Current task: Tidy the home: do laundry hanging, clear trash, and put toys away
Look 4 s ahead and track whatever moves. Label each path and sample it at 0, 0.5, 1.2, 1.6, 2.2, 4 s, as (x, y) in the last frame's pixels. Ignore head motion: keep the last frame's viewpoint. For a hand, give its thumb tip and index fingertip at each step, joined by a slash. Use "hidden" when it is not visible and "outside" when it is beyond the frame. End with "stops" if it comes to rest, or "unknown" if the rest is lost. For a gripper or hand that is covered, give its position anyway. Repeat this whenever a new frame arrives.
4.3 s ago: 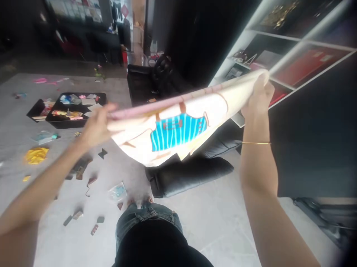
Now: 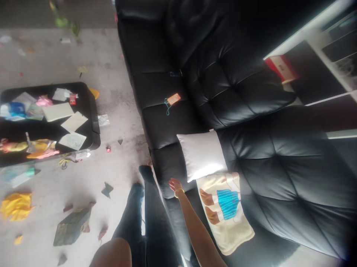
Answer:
dark blue toy car: (176, 74) (176, 74) (176, 74) (176, 74) (176, 74) (147, 60)
right hand: (172, 179)/(172, 180) (170, 140)/(169, 141) (141, 114)/(142, 115) (140, 114)/(139, 113) (164, 83)/(166, 82) (152, 74)/(153, 77)

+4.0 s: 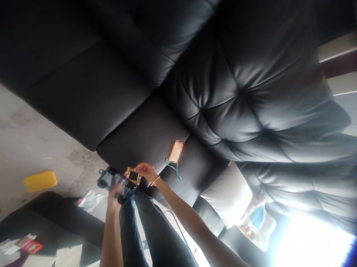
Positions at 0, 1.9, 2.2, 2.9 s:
orange card toy with teal lanyard: (176, 151) (115, 253) outside outside
dark blue toy car: (118, 184) outside outside outside
left hand: (118, 180)/(126, 176) outside unknown
right hand: (134, 171)/(136, 170) outside outside outside

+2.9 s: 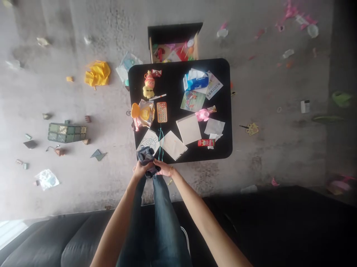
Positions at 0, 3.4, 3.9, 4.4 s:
dark blue toy car: (148, 162) (163, 136) stops
foil snack bag with trash: (145, 113) (168, 178) (87, 196) (83, 145)
flat white tissue: (214, 128) (167, 182) (80, 196) (72, 140)
right hand: (153, 159)/(151, 159) (162, 188)/(159, 177) (110, 178)/(110, 173) (146, 104)/(147, 101)

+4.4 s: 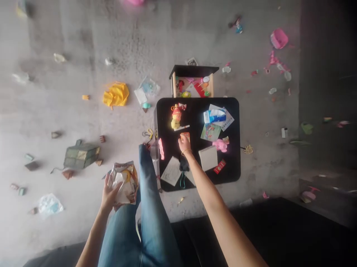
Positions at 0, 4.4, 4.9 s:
foil snack bag with trash: (124, 183) outside outside
teal oval object: (146, 107) (0, 80) outside
left hand: (121, 179)/(108, 173) outside outside
right hand: (179, 139)/(179, 134) outside outside

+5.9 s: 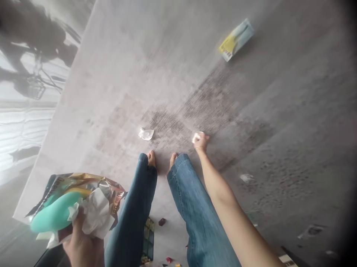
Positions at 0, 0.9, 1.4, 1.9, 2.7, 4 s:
crumpled white tissue: (197, 138) (180, 225) hidden hidden hidden hidden
crumpled white tissue: (146, 134) outside hidden hidden hidden hidden
right hand: (189, 137)/(188, 133) (172, 235)/(179, 204) unknown

